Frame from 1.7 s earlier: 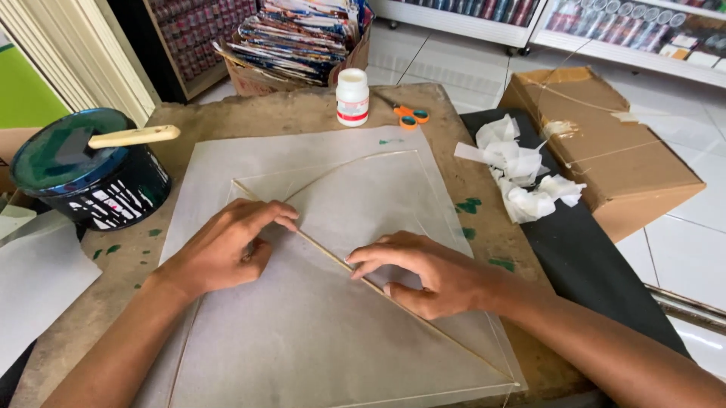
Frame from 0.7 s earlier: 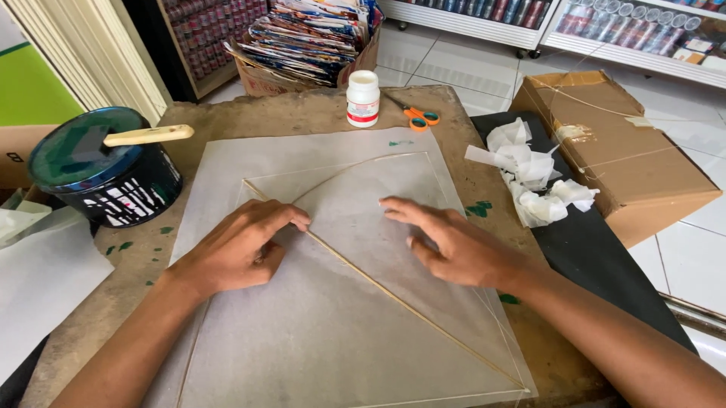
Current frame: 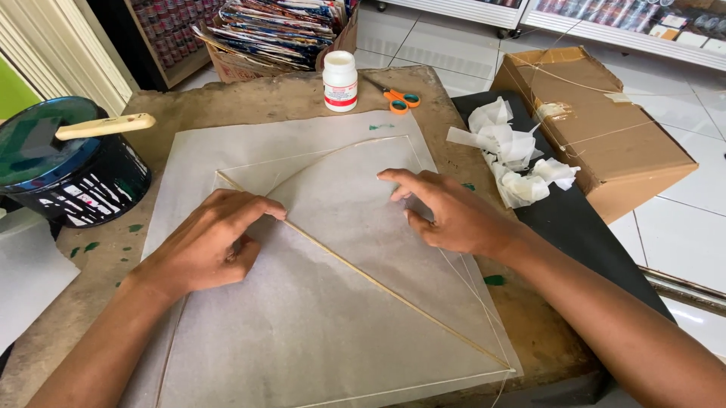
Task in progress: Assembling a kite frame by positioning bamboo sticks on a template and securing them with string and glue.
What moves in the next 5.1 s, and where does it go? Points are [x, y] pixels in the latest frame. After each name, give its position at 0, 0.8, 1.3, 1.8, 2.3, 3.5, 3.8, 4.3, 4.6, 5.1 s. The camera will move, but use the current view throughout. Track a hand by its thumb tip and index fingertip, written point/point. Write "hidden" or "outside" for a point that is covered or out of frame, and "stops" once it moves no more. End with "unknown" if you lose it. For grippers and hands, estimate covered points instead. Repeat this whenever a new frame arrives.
left hand: [244, 236]/[285, 215] [274, 247]/[288, 218] [275, 249]/[286, 216] [275, 247]/[287, 217] [274, 248]/[284, 216] [244, 238]/[278, 212] [244, 236]/[281, 212] [245, 239]/[281, 215] [253, 238]/[278, 216] [261, 241]/[277, 218]
right hand: [414, 216]/[382, 176] [394, 228]/[374, 181] [394, 229]/[374, 181] [394, 232]/[372, 183] [394, 232]/[371, 188] [390, 234]/[370, 199] stops

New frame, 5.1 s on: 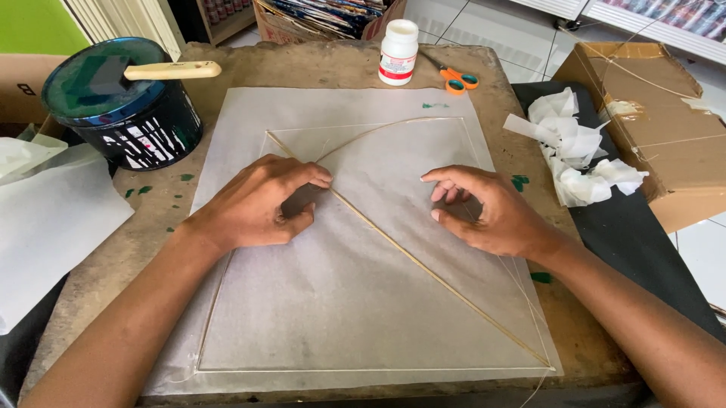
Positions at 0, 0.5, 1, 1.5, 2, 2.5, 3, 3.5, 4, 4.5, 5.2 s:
left hand: [310, 207]/[328, 187] [310, 210]/[330, 186] [294, 193]/[320, 161] [290, 199]/[311, 161] [290, 193]/[314, 150] [283, 186]/[270, 118] [289, 187]/[272, 126] [300, 171]/[290, 131] [307, 177]/[313, 157] [319, 191]/[326, 171] [321, 194]/[335, 172]
right hand: [439, 217]/[423, 180] [437, 217]/[424, 180] [439, 218]/[425, 180] [424, 233]/[414, 190] [412, 255]/[397, 208] [412, 254]/[398, 206] [414, 251]/[398, 205] [417, 239]/[402, 201] [442, 195]/[424, 170] [449, 186]/[437, 151] [457, 177]/[466, 131]

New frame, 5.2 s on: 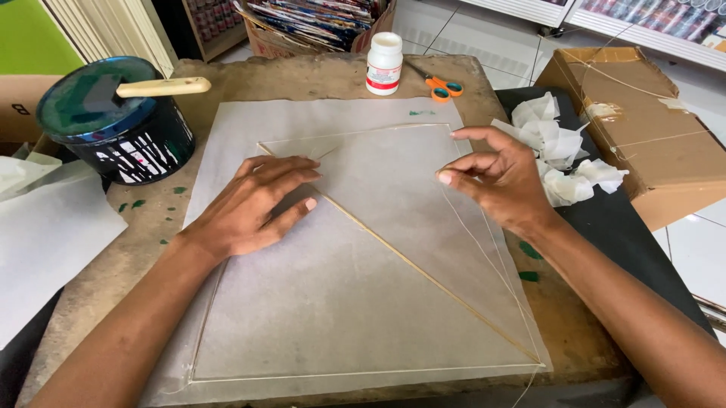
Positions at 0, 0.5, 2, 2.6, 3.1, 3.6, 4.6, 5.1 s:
left hand: [310, 202]/[323, 180] [317, 205]/[328, 187] [314, 206]/[328, 205] [317, 202]/[313, 207] [311, 157]/[318, 161] [326, 159]/[334, 153] [326, 166]/[335, 167] [325, 158]/[333, 162]
right hand: [442, 182]/[449, 137] [469, 148]/[471, 121] [465, 147]/[473, 141] [461, 146]/[468, 151] [454, 159]/[459, 156] [438, 192]/[441, 161] [462, 126]/[451, 106] [459, 106]/[459, 96]

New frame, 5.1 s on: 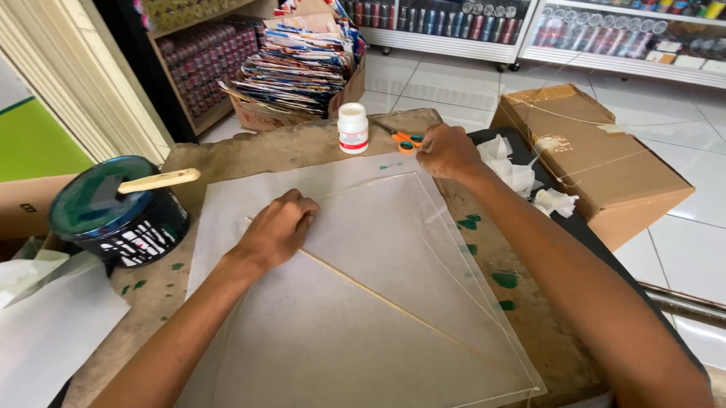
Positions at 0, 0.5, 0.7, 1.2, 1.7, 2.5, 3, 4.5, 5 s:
bamboo and string kite frame: [353, 281] [351, 283] [351, 284] [350, 285] [338, 284] [354, 286] stops
orange-handled scissors: [400, 138] [400, 138] [400, 138] [400, 138] [406, 140] [441, 173] [465, 216] stops
left hand: [307, 220]/[315, 222] [305, 214]/[315, 211] [312, 211]/[320, 204] [348, 192]/[347, 187] [393, 173]/[390, 161] [421, 171]/[427, 167] [423, 199]/[448, 203] [427, 185]/[432, 188] [423, 188]/[430, 190]
right hand: [422, 158]/[421, 148] [436, 198]/[436, 181] [437, 202]/[439, 180] [433, 186]/[433, 172] [411, 152]/[414, 138] [459, 177]/[447, 160] [464, 215]/[458, 205] [436, 210]/[456, 193] [435, 208]/[454, 189]

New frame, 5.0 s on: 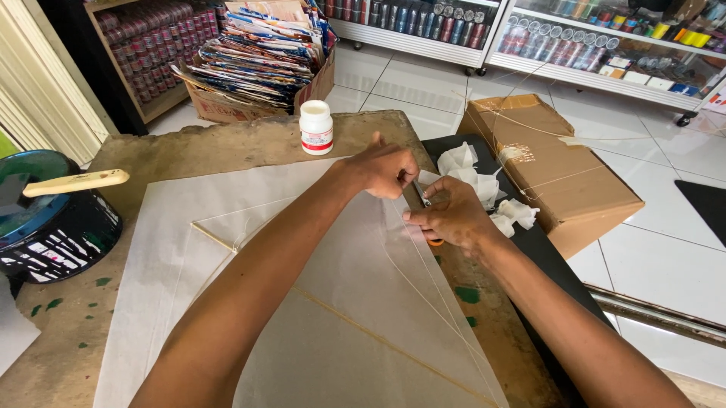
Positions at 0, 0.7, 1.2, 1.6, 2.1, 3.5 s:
bamboo and string kite frame: [314, 300] [314, 300] [314, 300] [314, 300] [314, 300] [297, 300]
left hand: [390, 194]/[397, 197] [390, 190]/[396, 192] [387, 189]/[393, 191] [387, 188]/[394, 190] [383, 186]/[392, 190] [296, 174]/[307, 158]
right hand: [402, 217]/[422, 197] [394, 226]/[414, 204] [395, 227]/[412, 203] [396, 227]/[412, 203] [398, 226]/[414, 203] [386, 233]/[410, 189]

